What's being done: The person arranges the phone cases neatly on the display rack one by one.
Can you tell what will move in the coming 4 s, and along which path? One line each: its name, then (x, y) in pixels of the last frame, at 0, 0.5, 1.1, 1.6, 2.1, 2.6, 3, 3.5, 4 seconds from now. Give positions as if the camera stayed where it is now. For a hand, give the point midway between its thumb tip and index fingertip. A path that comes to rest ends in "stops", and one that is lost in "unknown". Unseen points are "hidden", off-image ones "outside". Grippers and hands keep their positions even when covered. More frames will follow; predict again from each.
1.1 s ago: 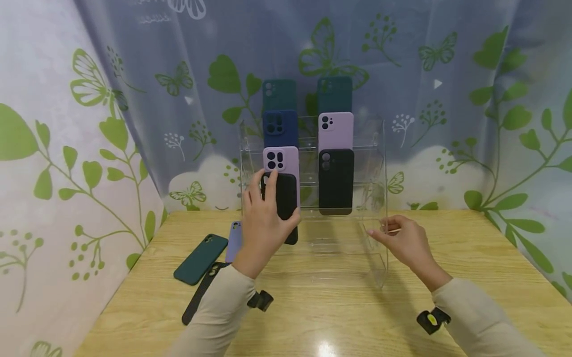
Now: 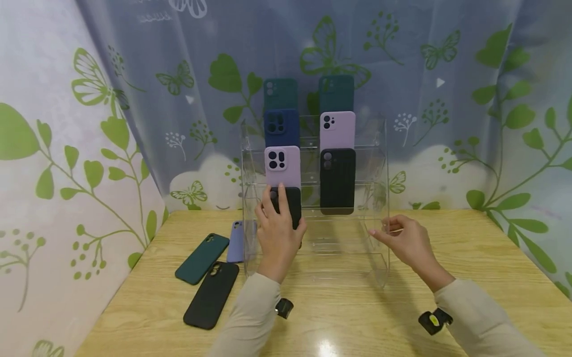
left hand: (292, 199) (293, 199) (295, 202) (251, 223) (227, 254) (234, 270) (237, 271) (236, 270) (228, 260)

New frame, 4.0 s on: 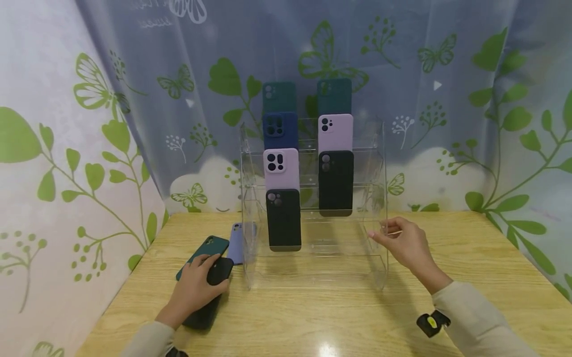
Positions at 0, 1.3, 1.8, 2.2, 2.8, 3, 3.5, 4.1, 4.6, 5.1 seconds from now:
black phone case: (207, 294) (230, 248) (273, 233) (309, 220) (335, 215) (335, 217) stops
left hand: (227, 261) (243, 217) (286, 202) (313, 195) (333, 194) (333, 197) (341, 197) (341, 197) (342, 198) (337, 186)

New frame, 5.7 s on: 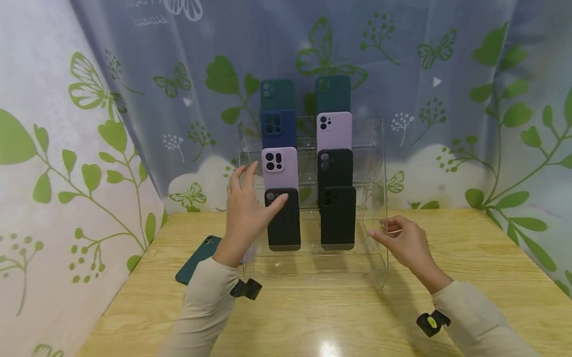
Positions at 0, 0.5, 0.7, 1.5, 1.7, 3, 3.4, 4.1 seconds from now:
dark green phone case: (201, 261) (201, 261) (201, 261) (203, 262) (203, 262) (199, 270) (194, 264) (196, 249)
left hand: (272, 179) (225, 203) (219, 215) (223, 239) (224, 241) (217, 248) (211, 238) (207, 221)

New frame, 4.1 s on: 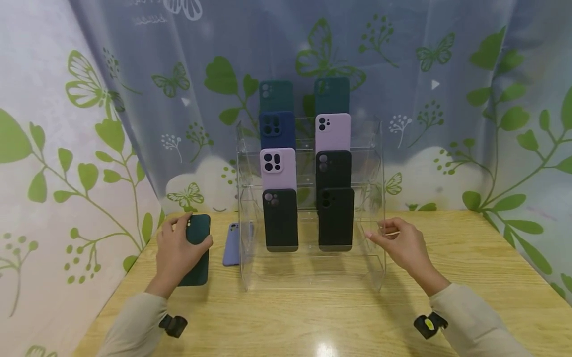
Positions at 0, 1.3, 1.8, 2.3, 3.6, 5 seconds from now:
dark green phone case: (193, 250) (268, 238) (282, 246) (282, 251) stops
left hand: (205, 222) (272, 213) (286, 223) (287, 230) (289, 237) (232, 221)

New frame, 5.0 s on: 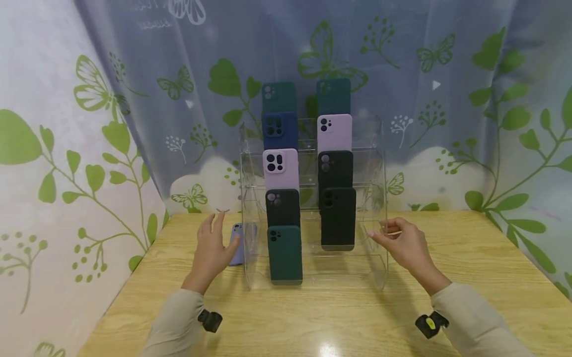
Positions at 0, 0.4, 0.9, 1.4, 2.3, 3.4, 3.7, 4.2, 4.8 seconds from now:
periwinkle blue phone case: (241, 244) (241, 244) (241, 246) (226, 254) (218, 258) (218, 260) (216, 260) (213, 257) (203, 251)
left hand: (235, 221) (241, 231) (244, 242) (233, 251) (228, 247) (231, 238) (231, 236) (228, 233) (216, 225)

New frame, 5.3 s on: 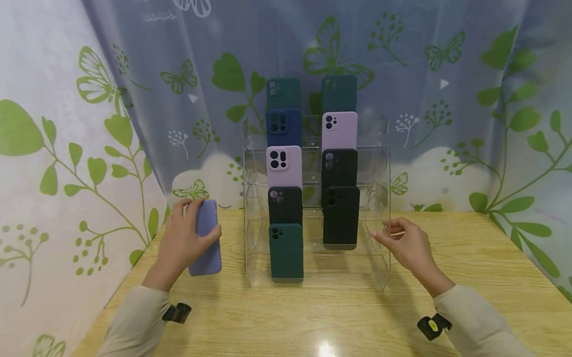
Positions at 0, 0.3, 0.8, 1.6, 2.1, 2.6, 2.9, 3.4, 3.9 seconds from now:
periwinkle blue phone case: (204, 237) (217, 232) (257, 224) (327, 228) (339, 245) (339, 249) stops
left hand: (216, 209) (228, 204) (264, 198) (330, 206) (345, 224) (345, 229) (345, 232) (351, 230) (351, 230)

